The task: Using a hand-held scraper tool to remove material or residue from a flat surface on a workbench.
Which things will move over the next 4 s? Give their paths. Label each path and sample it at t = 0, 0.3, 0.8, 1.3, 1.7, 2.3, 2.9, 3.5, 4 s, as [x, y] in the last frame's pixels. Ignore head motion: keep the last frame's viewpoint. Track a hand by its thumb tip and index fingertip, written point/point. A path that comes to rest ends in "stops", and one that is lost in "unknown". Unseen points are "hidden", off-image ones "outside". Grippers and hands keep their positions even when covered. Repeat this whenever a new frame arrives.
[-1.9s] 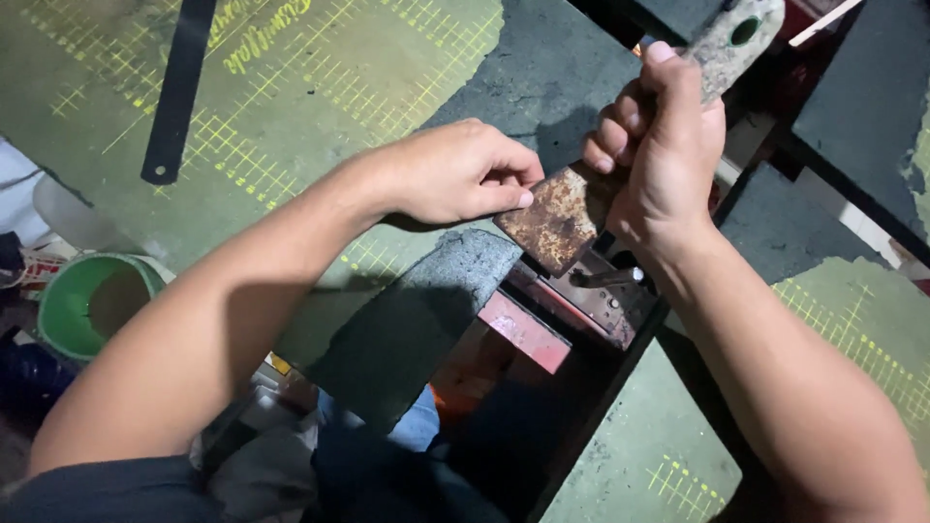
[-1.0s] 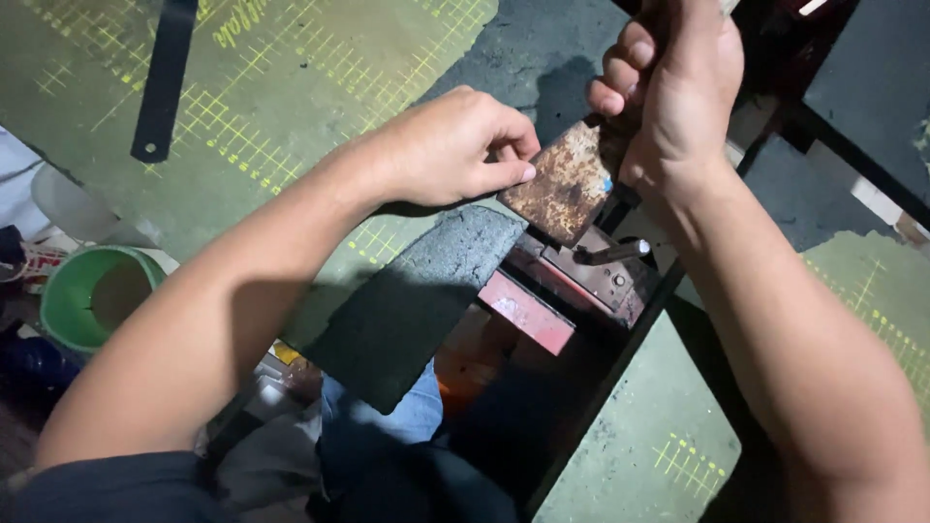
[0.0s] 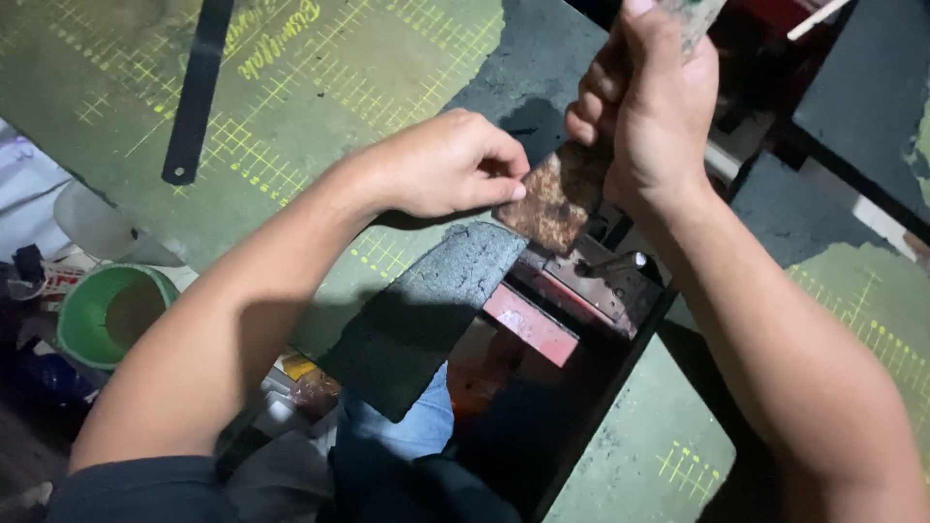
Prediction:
rusty scraper with paint-stained handle: [610, 134] [604, 133] [602, 136] [618, 135] [601, 144] [641, 118] [596, 139] [589, 147] [613, 132]
left hand: [522, 190]/[515, 195] [516, 192]/[504, 197] [513, 192]/[493, 201] [523, 184]/[509, 192] [512, 194]/[480, 196] [532, 175]/[524, 184] [513, 195]/[491, 196] [506, 196]/[478, 198] [521, 188]/[511, 194]
right hand: [636, 3]/[644, 67] [626, 2]/[632, 71] [628, 7]/[626, 76] outside/[644, 44] [628, 21]/[626, 90] outside/[673, 31] [624, 3]/[627, 66] [616, 14]/[614, 71] outside/[649, 55]

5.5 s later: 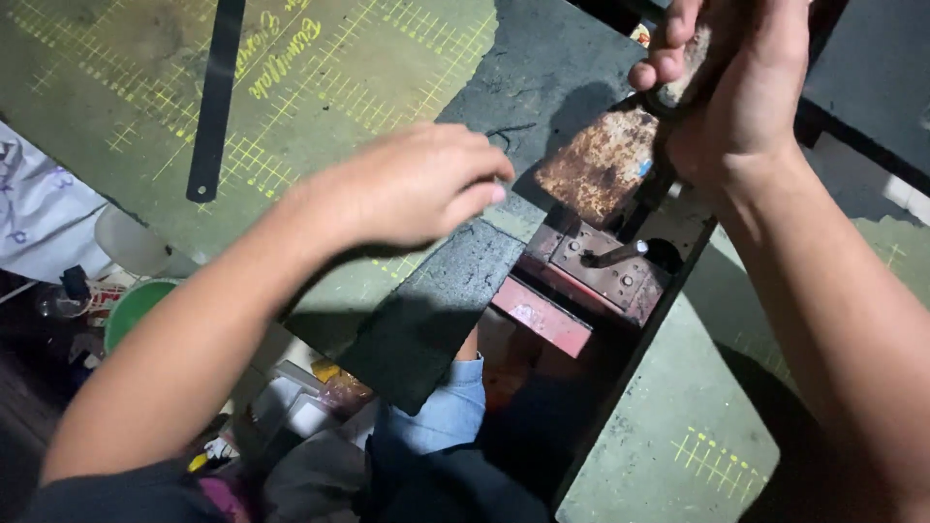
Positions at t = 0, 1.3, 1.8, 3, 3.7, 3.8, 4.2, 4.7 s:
rusty scraper with paint-stained handle: [651, 105] [576, 117] [565, 122] [488, 95] [475, 98] [476, 100] [480, 95] [483, 100]
left hand: [505, 199]/[513, 188] [471, 202]/[475, 183] [500, 185]/[501, 182] [457, 187]/[452, 185] stops
right hand: outside/[688, 26] outside outside [488, 158]/[498, 166] [492, 152]/[519, 163] [491, 152]/[519, 162] [482, 147]/[501, 161] [496, 148]/[516, 161]

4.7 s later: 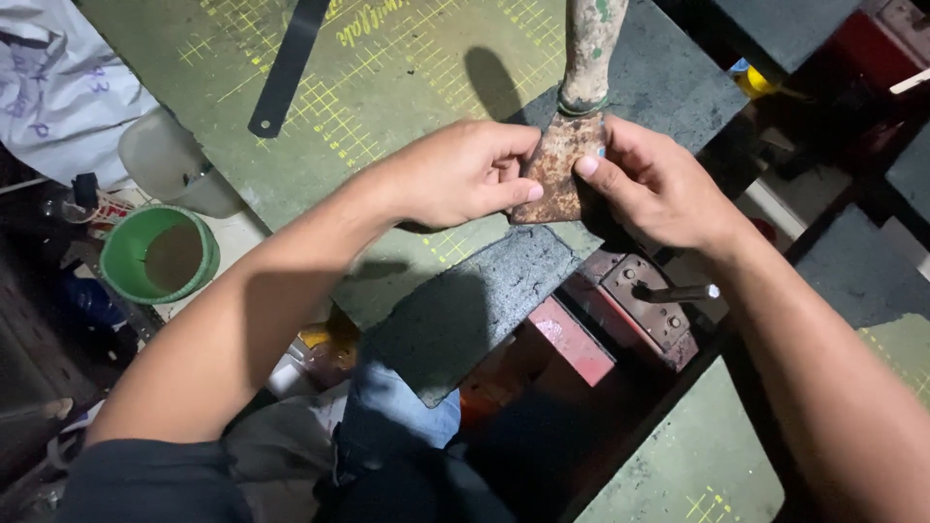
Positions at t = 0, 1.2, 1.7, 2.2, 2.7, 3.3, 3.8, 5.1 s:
rusty scraper with paint-stained handle: [581, 106] [575, 107] [580, 115] [583, 99] [579, 105] [569, 108] [556, 117] [562, 126]
left hand: [532, 189]/[529, 185] [530, 186]/[517, 183] [530, 204]/[521, 196] [542, 187]/[527, 187] [533, 186]/[525, 189] [526, 192]/[515, 187] [513, 195]/[500, 195] [525, 208]/[509, 202]
right hand: [578, 159]/[594, 176] [577, 159]/[592, 177] [570, 171]/[586, 185] [580, 158]/[588, 175] [572, 163]/[584, 179] [548, 159]/[565, 176] [551, 170]/[567, 185] [565, 187]/[547, 187]

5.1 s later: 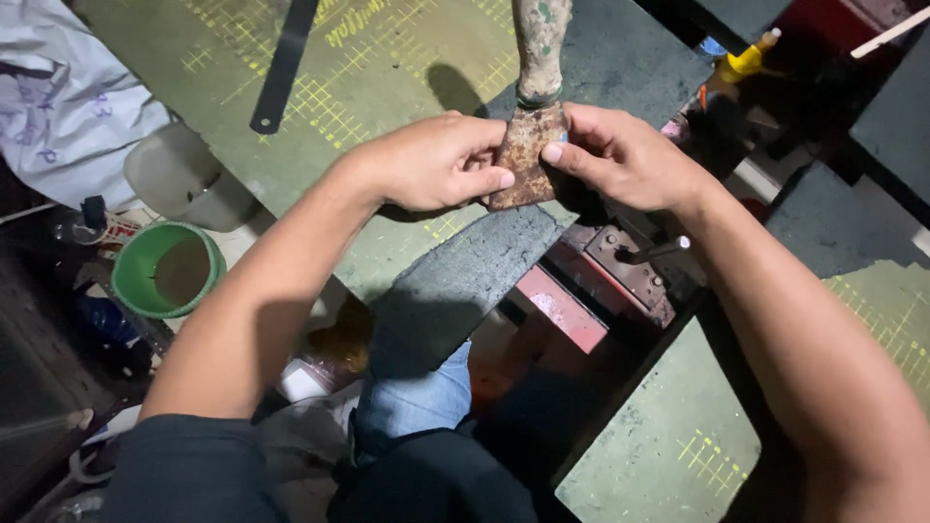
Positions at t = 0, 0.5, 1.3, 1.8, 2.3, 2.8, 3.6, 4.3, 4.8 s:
rusty scraper with paint-stained handle: [538, 97] [545, 91] [541, 89] outside [726, 59] [694, 126] [665, 140] [658, 143] [669, 133]
left hand: [510, 178]/[495, 173] [513, 168]/[502, 167] [511, 172]/[495, 172] [518, 126]/[504, 141] [543, 204]/[551, 195] [526, 247]/[532, 227] [572, 183]/[564, 186] [569, 187]/[539, 178] [575, 173]/[553, 177]
right hand: [544, 153]/[529, 156] [548, 145]/[536, 146] [546, 145]/[531, 146] [648, 74]/[641, 75] [685, 138]/[682, 113] [637, 183]/[654, 168] [617, 191]/[620, 214] [604, 203]/[607, 229] [614, 191]/[624, 217]

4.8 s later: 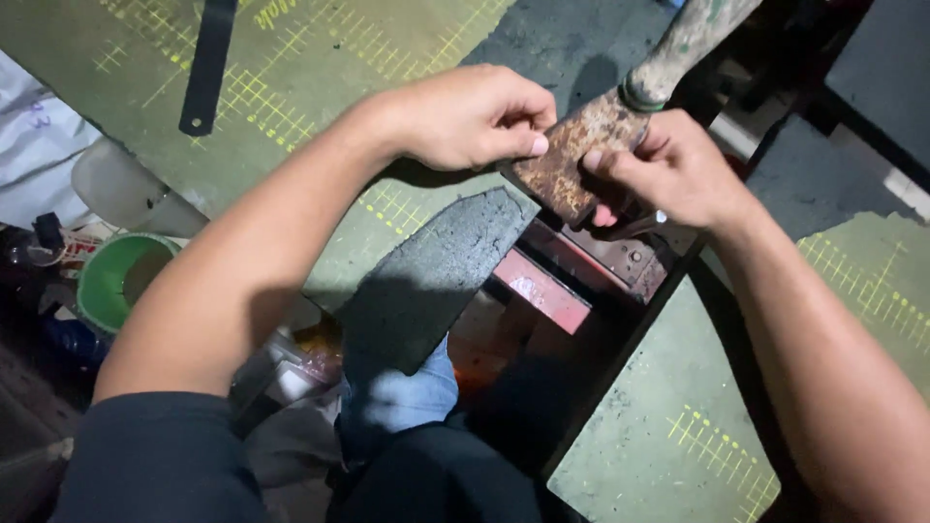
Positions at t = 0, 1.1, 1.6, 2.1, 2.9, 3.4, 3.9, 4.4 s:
rusty scraper with paint-stained handle: [638, 97] [612, 87] [611, 92] [609, 97] [628, 103] [647, 90] [596, 105] [656, 70]
left hand: [543, 149]/[520, 155] [528, 153]/[522, 156] [529, 166]/[501, 162] [529, 166]/[502, 164] [539, 160]/[516, 160] [537, 154]/[508, 151] [518, 172]/[487, 170] [540, 133]/[532, 148]
right hand: [585, 165]/[598, 191] [580, 157]/[584, 184] [569, 163]/[592, 202] [570, 162]/[594, 202] [587, 159]/[568, 161] [602, 152]/[599, 159] [559, 174]/[587, 206] [602, 137]/[594, 155]

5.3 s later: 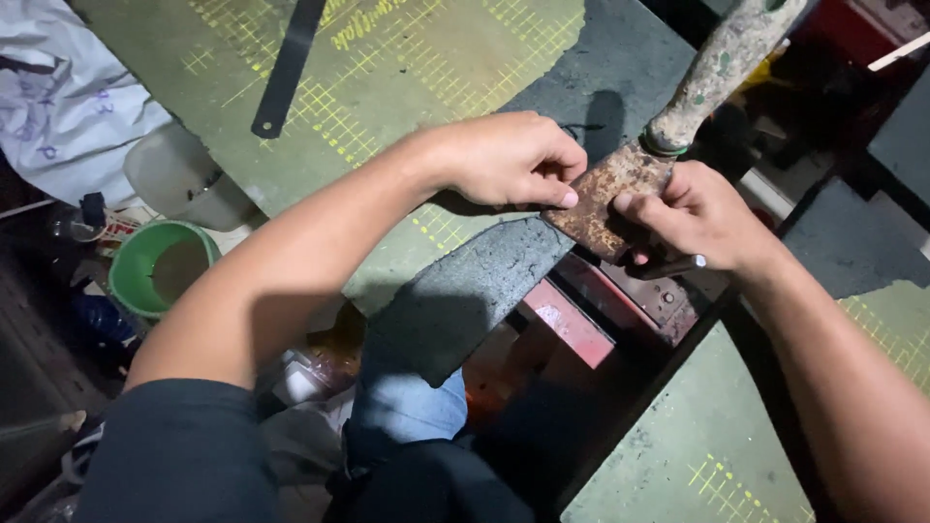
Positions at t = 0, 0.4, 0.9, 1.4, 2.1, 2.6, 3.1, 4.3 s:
rusty scraper with paint-stained handle: [663, 142] [659, 140] [705, 85] [651, 113] [653, 124] stops
left hand: [571, 196]/[554, 194] [562, 191]/[542, 200] [587, 156]/[576, 168] [570, 175]/[547, 185] [571, 180]/[570, 176] [571, 182]/[557, 188] [568, 180]/[547, 185] [573, 184]/[553, 191]
right hand: [617, 210]/[636, 252] [609, 198]/[644, 242] [663, 172]/[636, 171] outside/[681, 10] [692, 16]/[687, 36] [693, 19]/[679, 40] [686, 15]/[668, 35] [690, 18]/[672, 36]

